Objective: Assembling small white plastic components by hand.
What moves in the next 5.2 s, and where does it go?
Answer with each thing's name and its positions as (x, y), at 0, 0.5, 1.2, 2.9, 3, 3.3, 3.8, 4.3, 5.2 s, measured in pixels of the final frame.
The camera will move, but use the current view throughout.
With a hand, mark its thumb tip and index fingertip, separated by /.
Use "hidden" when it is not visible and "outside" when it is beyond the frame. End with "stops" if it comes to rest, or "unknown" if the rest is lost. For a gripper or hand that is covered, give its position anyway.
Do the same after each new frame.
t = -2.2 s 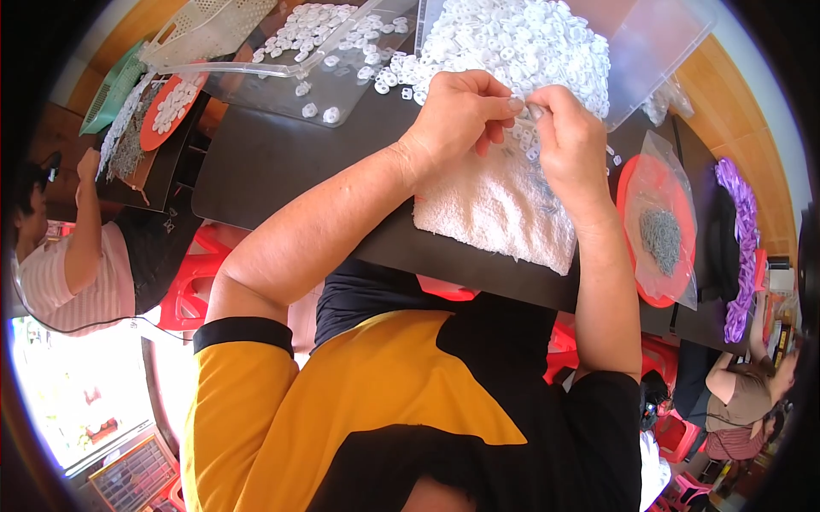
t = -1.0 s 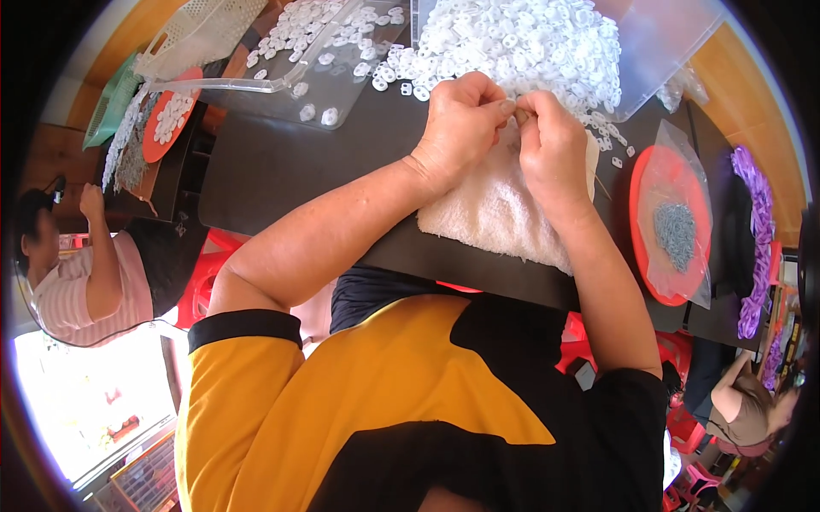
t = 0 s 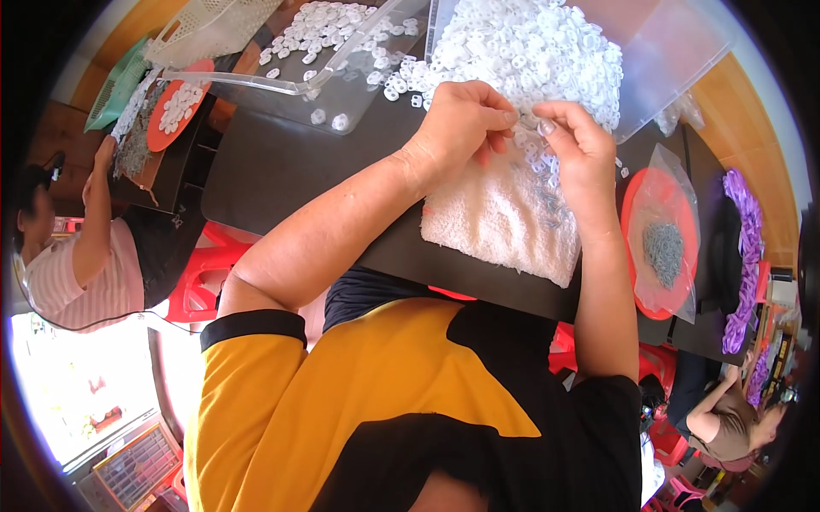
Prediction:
small white plastic buckle: (538, 123) (538, 123) (537, 122) (540, 140) (541, 140) (540, 129) (538, 123) (542, 132) (537, 144)
left hand: (514, 116)/(511, 120) (518, 118)/(516, 123) (522, 122)/(520, 124) (542, 167)/(537, 135) (543, 167)/(538, 133) (541, 152)/(540, 120) (530, 134)/(537, 108) (549, 161)/(548, 124) (549, 174)/(532, 133)
right hand: (546, 125)/(538, 113) (545, 123)/(534, 106) (546, 121)/(538, 108) (553, 129)/(539, 148) (553, 128)/(540, 147) (558, 121)/(544, 136) (553, 121)/(545, 135) (559, 123)/(545, 137) (550, 134)/(540, 156)

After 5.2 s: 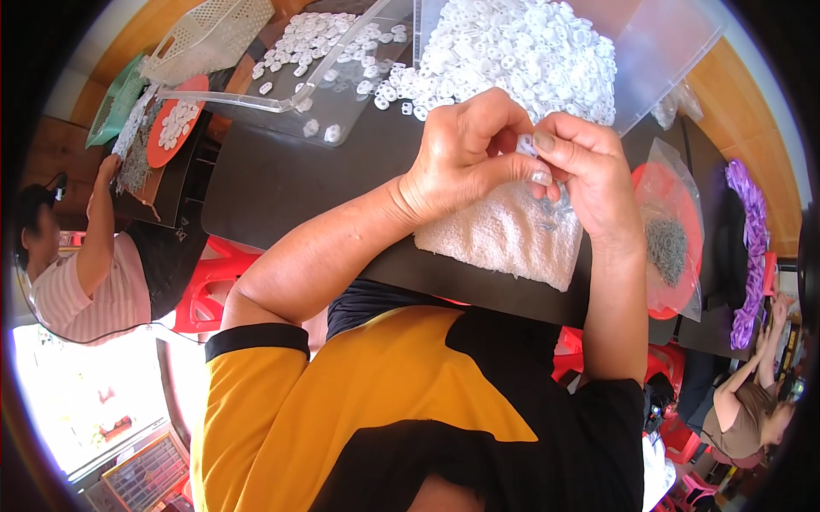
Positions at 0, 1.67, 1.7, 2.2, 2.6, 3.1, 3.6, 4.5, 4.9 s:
small white plastic buckle: (528, 145) (463, 55) (475, 78) (513, 135) (512, 149) (512, 139) (509, 146) (508, 148) (500, 148)
left hand: (541, 175)/(522, 134) (481, 74)/(466, 59) (488, 91)/(475, 77) (523, 159)/(513, 127) (522, 167)/(503, 143) (519, 162)/(504, 125) (513, 165)/(501, 137) (517, 165)/(498, 143) (511, 161)/(496, 137)
right hand: (540, 134)/(532, 157) (551, 102)/(537, 122) (548, 103)/(534, 123) (527, 121)/(521, 137) (523, 132)/(522, 154) (529, 122)/(522, 143) (525, 129)/(517, 143) (526, 135)/(519, 148) (518, 138)/(509, 150)

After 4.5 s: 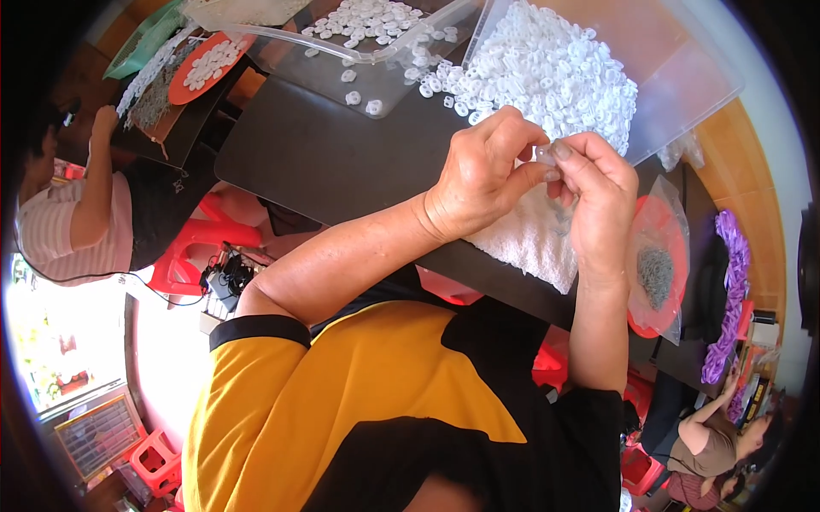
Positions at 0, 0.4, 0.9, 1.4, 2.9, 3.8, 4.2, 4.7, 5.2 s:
small white plastic buckle: (543, 154) (537, 152) (546, 155) (537, 155) (542, 147) (558, 138) (538, 143) (540, 139) (545, 140)
left hand: (546, 170)/(537, 146) (541, 167)/(536, 142) (543, 167)/(541, 141) (537, 162)/(531, 145) (526, 139)/(531, 136) (517, 171)/(513, 159) (526, 139)/(526, 138) stops
right hand: (562, 145)/(551, 156) (556, 146)/(544, 156) (566, 146)/(553, 159) (554, 148)/(545, 159) (554, 146)/(548, 139) (559, 139)/(556, 131) (531, 150)/(535, 127) (544, 150)/(545, 125) (550, 155)/(551, 124)

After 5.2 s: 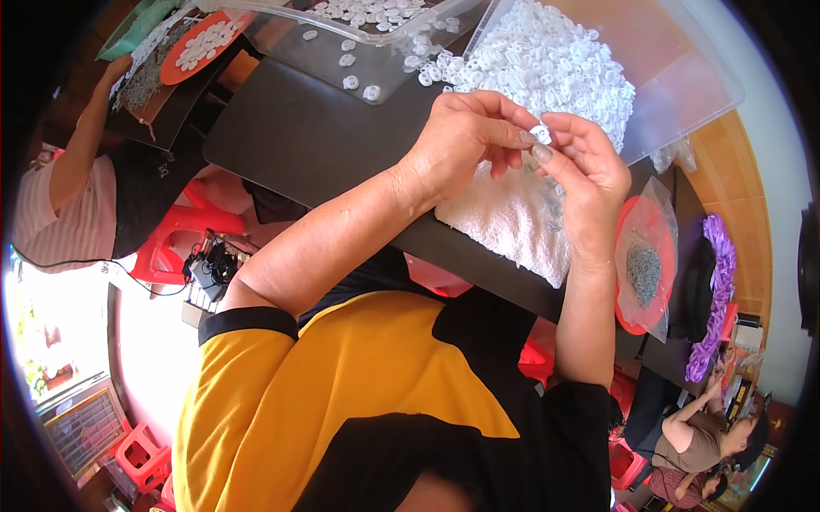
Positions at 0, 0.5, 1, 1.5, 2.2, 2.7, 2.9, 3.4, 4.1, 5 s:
small white plastic buckle: (541, 134) (566, 155) (703, 138) hidden hidden hidden hidden hidden hidden hidden
small white plastic piece: hidden hidden hidden hidden hidden hidden (544, 133) (545, 131) (521, 144) (549, 129)
left hand: (522, 135)/(527, 128) (507, 127)/(507, 127) (498, 130)/(499, 132) (506, 142)/(509, 145) (514, 139)/(514, 141) (507, 133)/(509, 133) (503, 132)/(503, 133) (516, 162)/(512, 155) (512, 134)/(513, 131) outside/(494, 497)
right hand: (545, 149)/(547, 119) (567, 164)/(578, 152) (710, 139)/(711, 134) (616, 141)/(614, 129) (536, 142)/(540, 137) (533, 154)/(527, 151) (550, 137)/(548, 130) (553, 136)/(549, 130) (531, 151)/(524, 131) (555, 134)/(547, 132)

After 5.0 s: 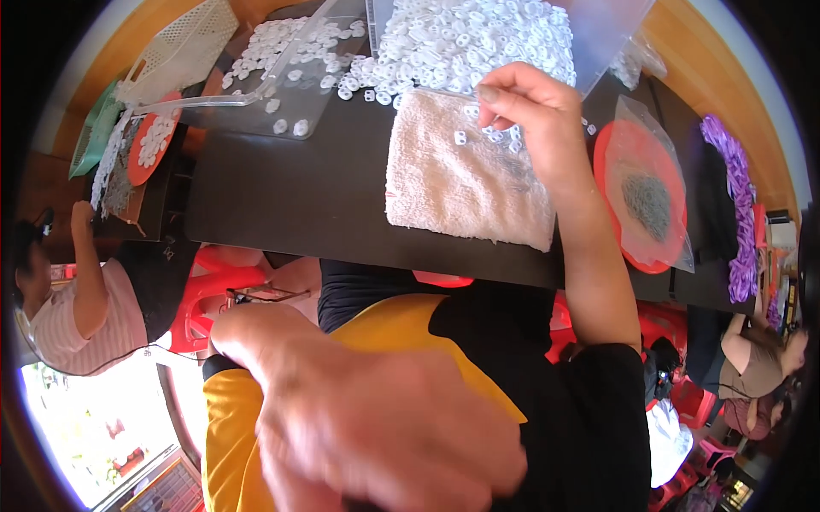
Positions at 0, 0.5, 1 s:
left hand: outside/(437, 504) (530, 328)/(512, 312) (459, 139)/(457, 128)

